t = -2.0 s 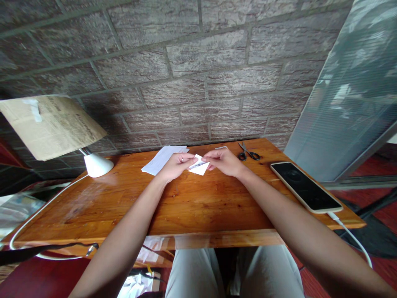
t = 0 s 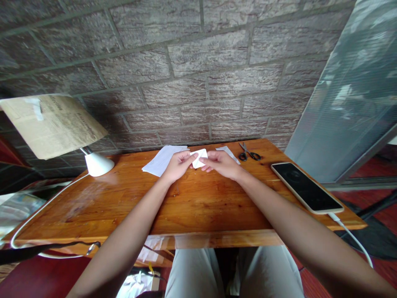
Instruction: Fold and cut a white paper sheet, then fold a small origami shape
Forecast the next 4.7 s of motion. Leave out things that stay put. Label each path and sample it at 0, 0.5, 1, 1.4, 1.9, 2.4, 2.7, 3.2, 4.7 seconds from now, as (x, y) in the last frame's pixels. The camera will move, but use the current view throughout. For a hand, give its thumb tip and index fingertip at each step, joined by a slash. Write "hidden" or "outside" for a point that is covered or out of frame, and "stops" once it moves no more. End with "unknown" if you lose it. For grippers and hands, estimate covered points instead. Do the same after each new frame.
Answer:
left hand: (199, 154)/(195, 163) (201, 159)/(201, 158) (199, 159)/(198, 157) (199, 158)/(202, 153) (199, 156)/(198, 146) (200, 156)/(200, 152) (200, 155)/(199, 149) (204, 164)/(200, 148) (198, 152)/(198, 151)
right hand: (200, 159)/(198, 161) (202, 159)/(203, 164) (203, 159)/(202, 158) (207, 155)/(203, 156) (204, 156)/(201, 150) (203, 155)/(203, 153) (203, 154)/(203, 152) (203, 155)/(204, 154) (203, 155)/(203, 145)

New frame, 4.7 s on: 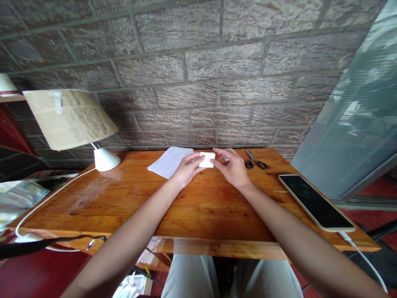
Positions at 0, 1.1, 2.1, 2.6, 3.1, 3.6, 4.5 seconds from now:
left hand: (207, 156)/(206, 155) (208, 159)/(206, 154) (206, 158)/(205, 153) (205, 157)/(204, 157) (207, 161)/(207, 157) (206, 158)/(201, 142) (208, 158)/(208, 150)
right hand: (211, 160)/(212, 150) (211, 158)/(216, 157) (210, 161)/(207, 157) (213, 159)/(210, 156) (216, 156)/(216, 151) (214, 158)/(211, 156) (212, 161)/(212, 158)

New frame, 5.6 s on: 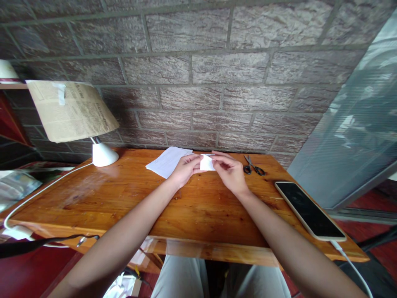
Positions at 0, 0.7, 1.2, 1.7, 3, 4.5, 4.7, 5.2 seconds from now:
small folded white origami paper: (207, 162) (207, 162) (206, 160) (208, 165) (206, 163) (202, 168) stops
right hand: (213, 161)/(209, 158) (210, 162)/(210, 163) (210, 163)/(210, 162) (211, 161)/(211, 160) (211, 161)/(212, 159) (207, 169)/(201, 164) (207, 166)/(207, 157) (205, 169)/(205, 162)

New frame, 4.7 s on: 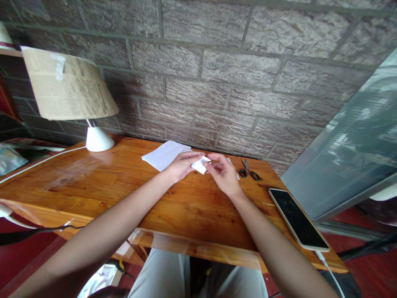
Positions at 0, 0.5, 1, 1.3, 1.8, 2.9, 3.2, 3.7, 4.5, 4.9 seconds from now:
left hand: (205, 156)/(206, 155) (207, 158)/(208, 156) (207, 160)/(205, 157) (206, 159)/(206, 156) (206, 156)/(206, 157) (207, 161)/(207, 159) (208, 162)/(208, 161) (209, 163)/(208, 161) (207, 161)/(207, 160) (208, 165)/(207, 162)
right hand: (205, 164)/(206, 156) (204, 167)/(203, 160) (203, 168)/(202, 161) (203, 168)/(202, 161) (202, 168)/(201, 162) (205, 168)/(201, 162) (205, 170)/(201, 163) (204, 170)/(202, 162) stops

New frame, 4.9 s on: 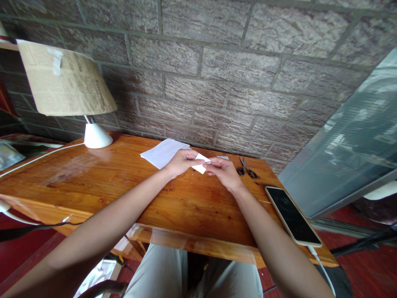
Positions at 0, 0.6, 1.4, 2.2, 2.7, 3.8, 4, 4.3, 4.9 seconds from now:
small folded white origami paper: (201, 163) (209, 164) (204, 156) (205, 157) (207, 159) (206, 160) (206, 161) (206, 159) (207, 156)
left hand: (206, 162)/(206, 160) (207, 162)/(204, 161) (203, 157)/(203, 153) (204, 159)/(205, 153) (204, 166)/(208, 154) (205, 168)/(208, 155) (207, 169)/(210, 157) (208, 169)/(210, 155) (206, 165)/(209, 151)
right hand: (203, 165)/(203, 161) (209, 160)/(210, 155) (204, 166)/(203, 159) (206, 167)/(202, 161) (207, 165)/(205, 164) (209, 159)/(208, 161) (209, 159)/(210, 159) (211, 157)/(210, 158) (213, 156)/(210, 153)

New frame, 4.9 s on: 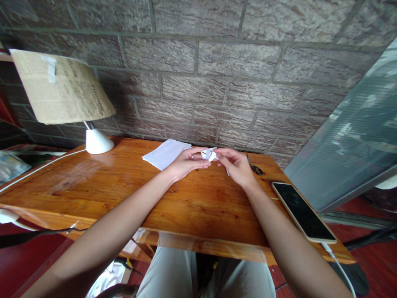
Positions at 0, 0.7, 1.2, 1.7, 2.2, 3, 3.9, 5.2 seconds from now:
left hand: (209, 165)/(212, 150) (209, 162)/(209, 148) (208, 160)/(208, 149) (209, 158)/(209, 150) (210, 156)/(210, 154) (210, 155)/(207, 152) (212, 160)/(210, 154) (207, 155)/(204, 151)
right hand: (216, 155)/(213, 152) (214, 159)/(213, 151) (213, 160)/(213, 150) (212, 160)/(213, 150) (212, 160)/(212, 157) (210, 164)/(209, 164) (211, 161)/(216, 151) (211, 162)/(210, 157)

